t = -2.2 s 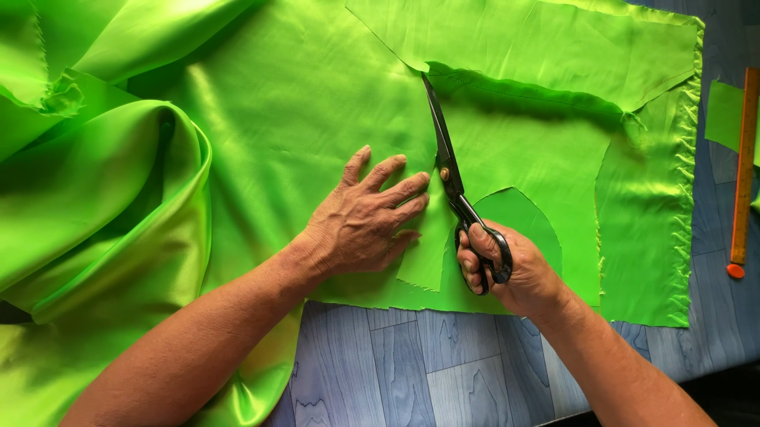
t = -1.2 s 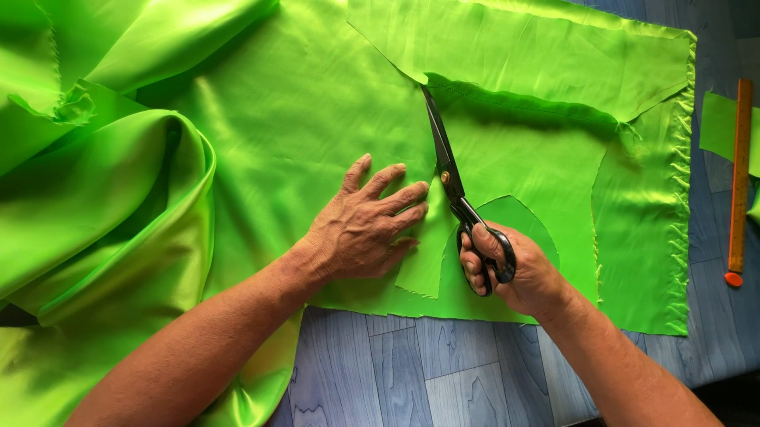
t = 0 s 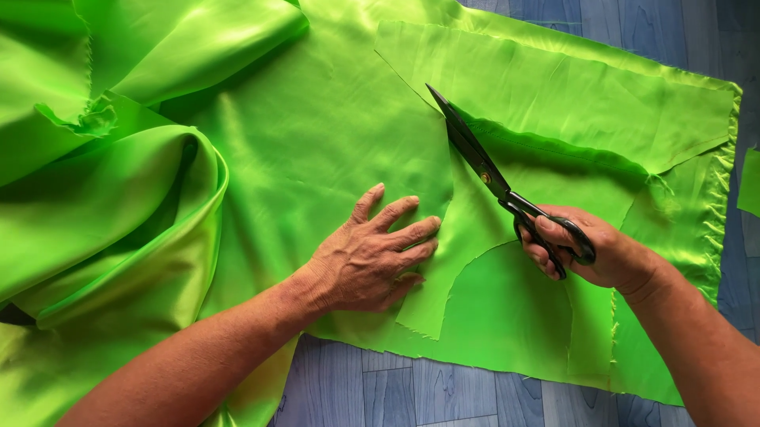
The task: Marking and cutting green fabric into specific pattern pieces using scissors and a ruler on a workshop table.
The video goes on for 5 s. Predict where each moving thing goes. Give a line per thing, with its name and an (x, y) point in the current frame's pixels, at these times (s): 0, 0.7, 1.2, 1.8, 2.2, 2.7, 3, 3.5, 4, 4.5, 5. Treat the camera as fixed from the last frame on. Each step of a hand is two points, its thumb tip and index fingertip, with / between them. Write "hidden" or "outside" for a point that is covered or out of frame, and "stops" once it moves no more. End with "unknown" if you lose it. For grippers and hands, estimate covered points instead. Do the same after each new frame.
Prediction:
black tailor's scissors: (505, 196) (504, 188) (501, 179) (484, 167) (471, 151) (463, 138) (461, 135) (460, 139) (457, 141) (454, 145) (406, 167)
large bunched green satin fabric: (184, 190) (184, 190) (184, 190) (184, 190) (184, 190) (184, 190) (184, 190) (184, 190) (184, 190) (184, 190) (124, 200)
left hand: (419, 285)/(434, 245) (413, 288)/(430, 250) (411, 291)/(429, 251) (413, 290)/(429, 252) (417, 286)/(433, 250) (416, 275)/(436, 242) (417, 276)/(436, 243) (417, 276)/(438, 241) (416, 275)/(439, 241) (415, 278)/(433, 249) (258, 142)/(266, 130)
right hand: (540, 223)/(527, 241) (542, 221)/(534, 237) (539, 211)/(536, 224) (522, 197)/(521, 213) (503, 183)/(508, 198) (491, 154)/(491, 181) (491, 149)/(486, 179) (489, 152)/(488, 179) (483, 152)/(486, 179) (477, 155)/(479, 183) (428, 173)/(416, 211)

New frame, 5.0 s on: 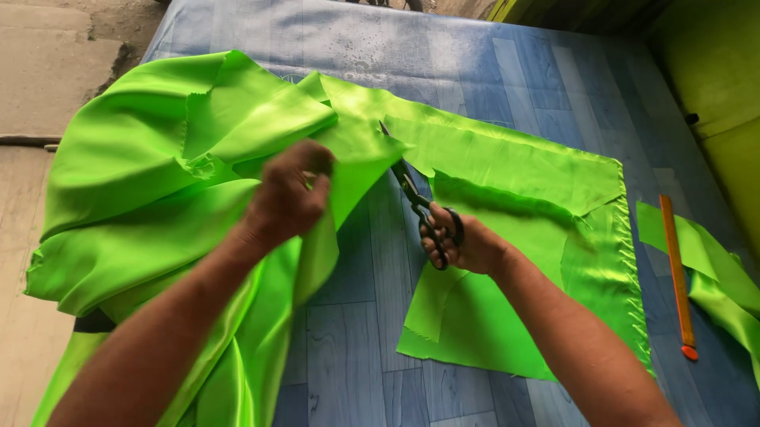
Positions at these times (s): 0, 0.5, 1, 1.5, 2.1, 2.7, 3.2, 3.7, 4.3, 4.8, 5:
black tailor's scissors: (414, 199) (378, 212) (364, 191) (363, 180) (365, 166) (368, 152) (368, 149) (372, 145) (333, 193) outside outside
large bunched green satin fabric: (202, 225) (204, 228) (203, 225) (195, 218) (192, 218) (188, 216) (189, 215) (185, 217) (187, 221) (234, 219) (265, 236)
left hand: (325, 175)/(333, 166) (252, 182)/(269, 159) (261, 188)/(271, 163) (261, 190)/(269, 166) (260, 191)/(268, 168) (261, 191)/(269, 167) (263, 190)/(271, 168) (263, 189)/(271, 169) (262, 186)/(265, 157) (243, 170)/(249, 149) (242, 144)/(245, 130)
right hand: (431, 201)/(422, 232) (383, 209)/(373, 238) (366, 189)/(358, 219) (362, 180)/(355, 209) (364, 166)/(357, 196) (369, 151)/(361, 184) (372, 145)/(362, 180) (374, 140)/(368, 174) (327, 206)/(339, 232) outside outside

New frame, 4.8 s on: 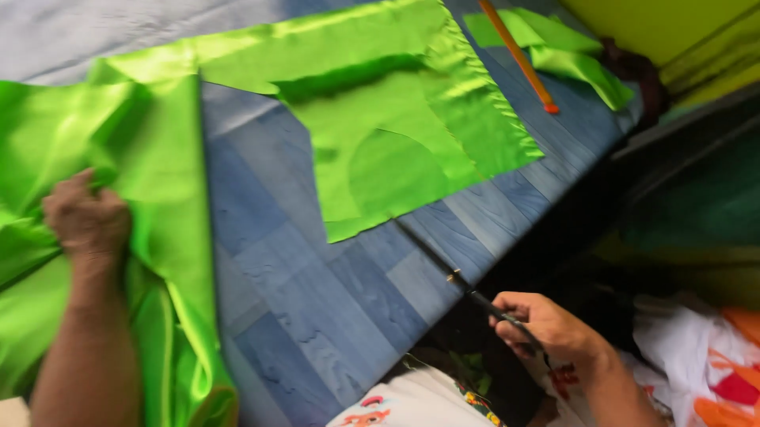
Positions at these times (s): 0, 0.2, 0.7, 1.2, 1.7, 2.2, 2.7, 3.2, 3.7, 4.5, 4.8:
black tailor's scissors: (465, 288) (541, 268) (561, 244) (544, 248) (531, 235) (564, 267) (571, 276) (571, 227) (571, 173) (577, 116) (570, 115)
large bunched green satin fabric: (113, 231) (114, 277) stops
left hand: (101, 192)/(91, 171) (82, 171)/(75, 156) (376, 161)/(383, 147) (456, 173)/(461, 160) (453, 170)/(458, 159) (455, 168)/(456, 162) (453, 177)/(453, 168) (451, 176)/(446, 167) (368, 113)/(370, 92) (256, 191)/(250, 179) (257, 190)/(251, 180)
right hand: (493, 330)/(495, 327) (567, 312)/(560, 317) (609, 266)/(588, 289) (596, 267)/(576, 292) (578, 256)/(557, 278) (624, 281)/(597, 315) (612, 296)/(602, 319) unknown

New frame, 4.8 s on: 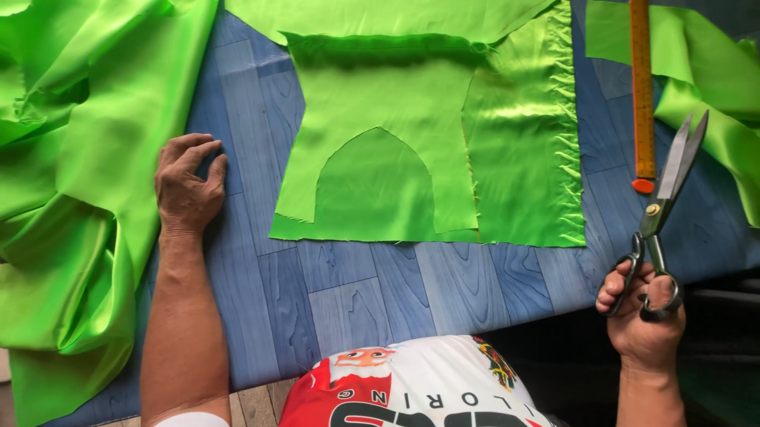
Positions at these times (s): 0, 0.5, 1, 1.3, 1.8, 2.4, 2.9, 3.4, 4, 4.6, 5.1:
black tailor's scissors: (652, 217) (646, 219) (641, 219) (638, 217) (639, 219) (643, 219) (610, 289) (490, 385) (468, 343) (453, 331) (452, 325)
left hand: (222, 155)/(218, 143) (224, 156)/(219, 142) (222, 157)/(219, 147) (220, 160)/(217, 147) (220, 158)/(216, 144) (220, 155)/(218, 145) (220, 159)/(218, 146) (385, 248)/(393, 230) (409, 237)/(415, 234) (407, 231)/(416, 230) (407, 229)/(415, 229)
right hand: (664, 278)/(623, 270) (664, 280)/(624, 271) (652, 268)/(616, 266) (655, 274)/(617, 268) (659, 277)/(620, 271) (668, 279)/(636, 272) (627, 385)/(588, 346) outside (496, 415)/(469, 410) (464, 393)/(449, 396) (463, 385)/(442, 384)

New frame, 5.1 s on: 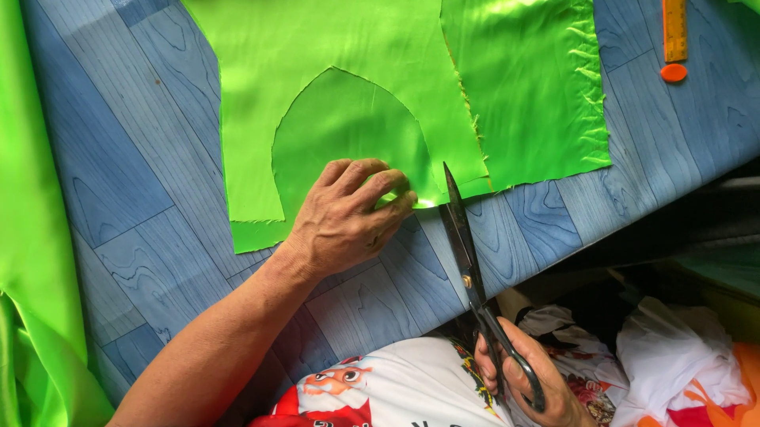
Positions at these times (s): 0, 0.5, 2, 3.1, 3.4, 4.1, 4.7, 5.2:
black tailor's scissors: (475, 291) (471, 288) (469, 239) (500, 176) (505, 162) (478, 134) (477, 129) (463, 118)
left hand: (402, 200)/(413, 198) (403, 202)/(413, 198) (391, 184)/(399, 184) (377, 175)/(378, 182) (379, 178)/(376, 188) (373, 177)/(371, 194) (370, 182)/(371, 200) (385, 197)/(378, 211)
right hand: (507, 360)/(477, 352) (493, 355)/(478, 353) (500, 295)/(493, 308) (552, 213)/(550, 229) (560, 198)/(569, 210) (532, 162)/(540, 173) (529, 155)/(542, 165) (517, 146)/(529, 158)

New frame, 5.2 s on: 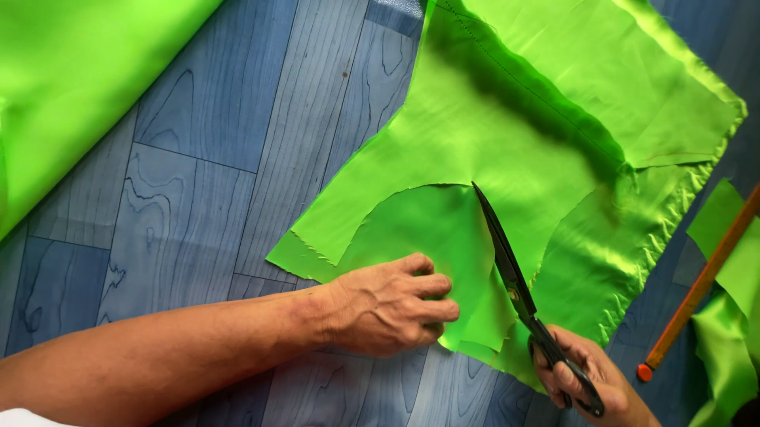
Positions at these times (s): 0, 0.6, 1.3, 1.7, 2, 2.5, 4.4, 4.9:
black tailor's scissors: (522, 302) (568, 293) (589, 216) (590, 194) (591, 183) (585, 168) hidden hidden
left hand: (439, 326)/(420, 327) (467, 304)/(457, 296) (480, 287)/(480, 239) (478, 287)/(481, 240) (477, 287)/(480, 242) (476, 286)/(478, 242) (470, 289)/(467, 242) (478, 294)/(472, 240)
right hand: (558, 370)/(545, 371) (629, 353)/(601, 351) (670, 251)/(652, 253) (670, 230)/(665, 225) (676, 219)/(675, 211) (669, 201)/(667, 188) unknown

